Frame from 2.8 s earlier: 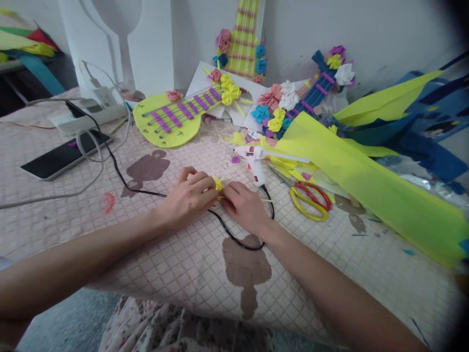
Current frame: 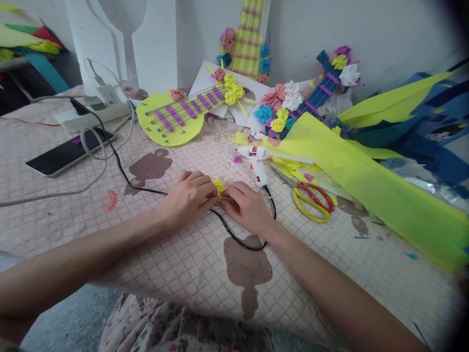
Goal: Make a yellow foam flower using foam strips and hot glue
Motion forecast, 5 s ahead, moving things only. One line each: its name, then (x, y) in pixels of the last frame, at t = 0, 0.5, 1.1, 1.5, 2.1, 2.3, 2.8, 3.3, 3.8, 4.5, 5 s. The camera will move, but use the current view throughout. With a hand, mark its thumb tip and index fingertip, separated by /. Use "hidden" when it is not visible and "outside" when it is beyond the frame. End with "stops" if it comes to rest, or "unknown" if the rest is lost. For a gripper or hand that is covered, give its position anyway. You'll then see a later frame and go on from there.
thin wooden skewer: (267, 198) (267, 199) hidden hidden (256, 188) (231, 193) (263, 191) (264, 200) (265, 204) (267, 206) (269, 208)

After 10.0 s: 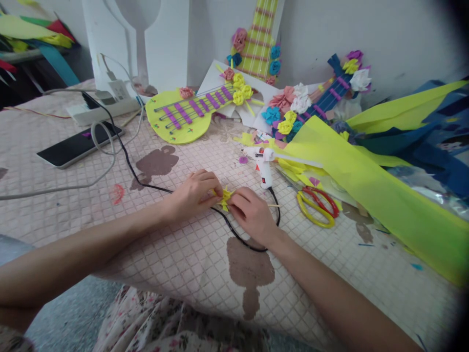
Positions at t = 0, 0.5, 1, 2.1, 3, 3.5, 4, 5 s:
thin wooden skewer: (273, 205) (272, 206) (272, 206) (273, 207) (274, 211) (277, 212) (274, 212) (275, 217)

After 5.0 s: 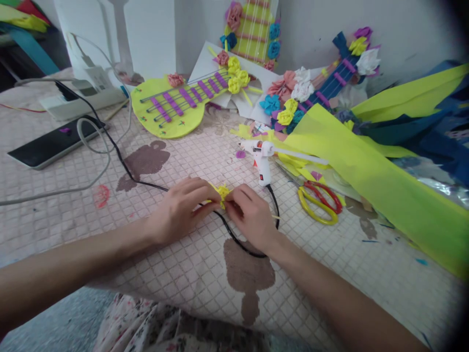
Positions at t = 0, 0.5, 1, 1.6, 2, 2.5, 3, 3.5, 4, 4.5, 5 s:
thin wooden skewer: (275, 217) (276, 219) (276, 219) (276, 218) (275, 219) (275, 218) (237, 209) (235, 211) (287, 209) (295, 215) (304, 221)
left hand: (219, 204)/(217, 203) (224, 208)/(213, 212) (221, 209)/(212, 216) (217, 196)/(218, 198) (216, 187)/(213, 191) (217, 202)/(217, 202) (218, 203)/(217, 205) (218, 207)/(220, 207) stops
right hand: (228, 203)/(225, 206) (228, 204)/(225, 208) (227, 205)/(224, 209) (225, 207)/(223, 210) (225, 205)/(225, 209) (226, 206)/(226, 211) (230, 211)/(228, 206) (233, 212)/(233, 216) (296, 218)/(292, 214) (277, 185)/(279, 182) (230, 209)/(226, 212)

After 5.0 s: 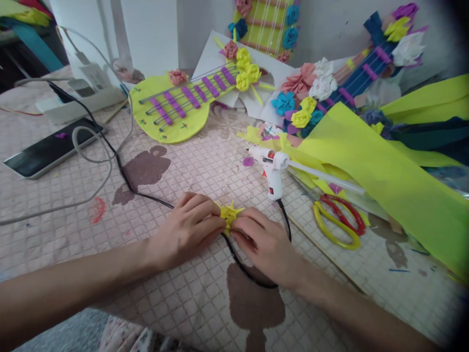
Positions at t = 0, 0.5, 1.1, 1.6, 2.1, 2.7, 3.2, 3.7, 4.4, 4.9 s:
white hot glue gun: (273, 167) (273, 167) (273, 167) (284, 170) (297, 229) (281, 228) (280, 227) (280, 228) (289, 228) (290, 226)
left hand: (222, 226)/(224, 228) (221, 227)/(225, 228) (221, 224)/(224, 226) (221, 224)/(225, 224) (220, 225)/(225, 224) (221, 223)/(225, 223) (221, 221)/(225, 223) (222, 220)/(225, 222) (221, 220)/(222, 222) (217, 219)/(221, 210)
right hand: (235, 231)/(230, 233) (234, 228)/(229, 233) (281, 200)/(290, 191) (275, 184)/(279, 192) (292, 245)/(289, 249) (279, 245)/(280, 248) (278, 245)/(275, 245) (279, 245)/(279, 250) (284, 247)/(278, 249) (284, 244)/(279, 244)

